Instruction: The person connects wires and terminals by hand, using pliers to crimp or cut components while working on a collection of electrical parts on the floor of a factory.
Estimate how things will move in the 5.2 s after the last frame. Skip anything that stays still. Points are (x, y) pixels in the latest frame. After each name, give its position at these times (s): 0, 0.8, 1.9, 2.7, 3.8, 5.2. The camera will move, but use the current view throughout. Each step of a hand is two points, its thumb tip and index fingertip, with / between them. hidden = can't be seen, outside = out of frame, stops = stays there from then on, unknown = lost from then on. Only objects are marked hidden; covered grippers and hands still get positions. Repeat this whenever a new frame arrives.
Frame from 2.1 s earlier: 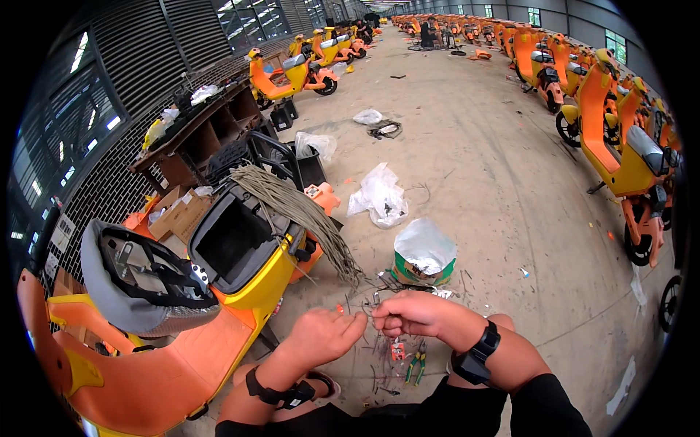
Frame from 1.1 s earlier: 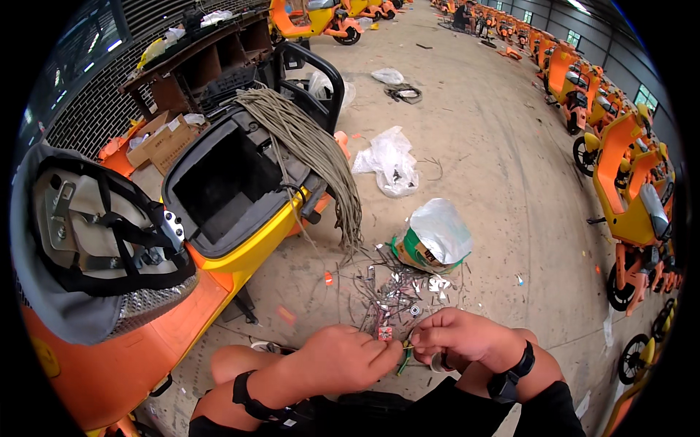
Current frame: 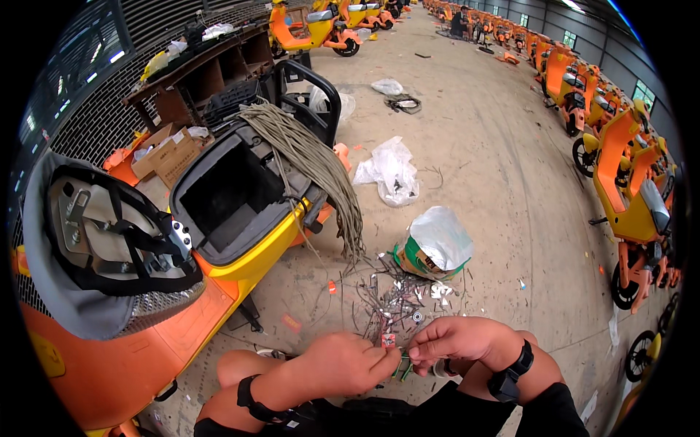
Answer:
short thin wire: (405, 352) (399, 338) (403, 342) (394, 332) (391, 343) (403, 352)
left hand: (381, 361)/(387, 352) (385, 343)/(381, 342) (374, 355)/(382, 344) (395, 339)/(398, 346) (388, 343)/(389, 353) (390, 359)/(392, 355)
right hand: (413, 352)/(412, 363) (411, 337)/(415, 340) (412, 331)/(418, 349) (411, 350)/(406, 331) (408, 355)/(401, 342) (406, 347)/(401, 356)

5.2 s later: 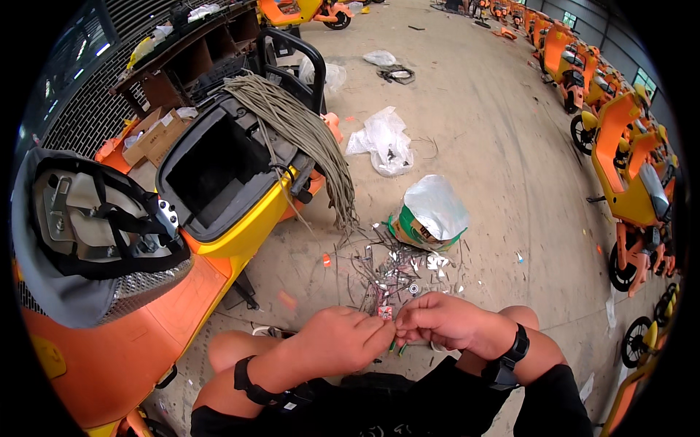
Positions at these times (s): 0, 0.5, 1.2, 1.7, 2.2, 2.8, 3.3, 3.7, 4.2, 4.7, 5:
short thin wire: (395, 327) (382, 312) (387, 299) (391, 319) (398, 314) (395, 312) (400, 318) (401, 304) (394, 322) (393, 329) (382, 300)
left hand: (382, 334)/(383, 330) (377, 316)/(378, 324) (371, 314)/(370, 311) (383, 320)/(387, 328) (388, 325)/(389, 308) (386, 312)/(390, 322) (393, 328)/(396, 328) (392, 320)/(392, 312) (387, 321)/(392, 335) (376, 336)/(382, 328) (375, 319)/(375, 310)
right hand: (399, 321)/(393, 331) (402, 324)/(395, 305) (399, 312)/(400, 288) (402, 321)/(402, 310) (404, 309)/(404, 319) (408, 329)/(401, 305) (409, 323)/(409, 314) (407, 314)/(404, 304) (405, 321)/(404, 311) (395, 325)/(393, 331) (392, 318)/(393, 298)

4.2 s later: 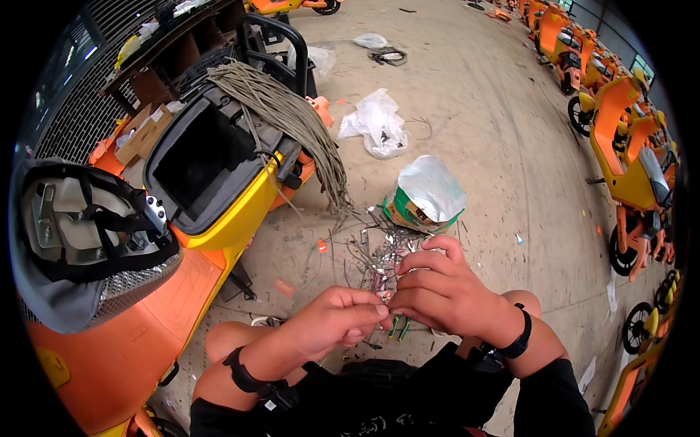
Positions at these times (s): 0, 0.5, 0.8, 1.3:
short thin wire: (388, 310) (388, 318) (376, 287) (383, 311)
left hand: (381, 310)/(387, 324) (371, 325)/(377, 317) (369, 308)/(369, 298) (381, 312)/(383, 318)
right hand: (401, 309)/(399, 299) (391, 313)/(388, 319) (386, 307)/(388, 285) (396, 314)/(395, 305)

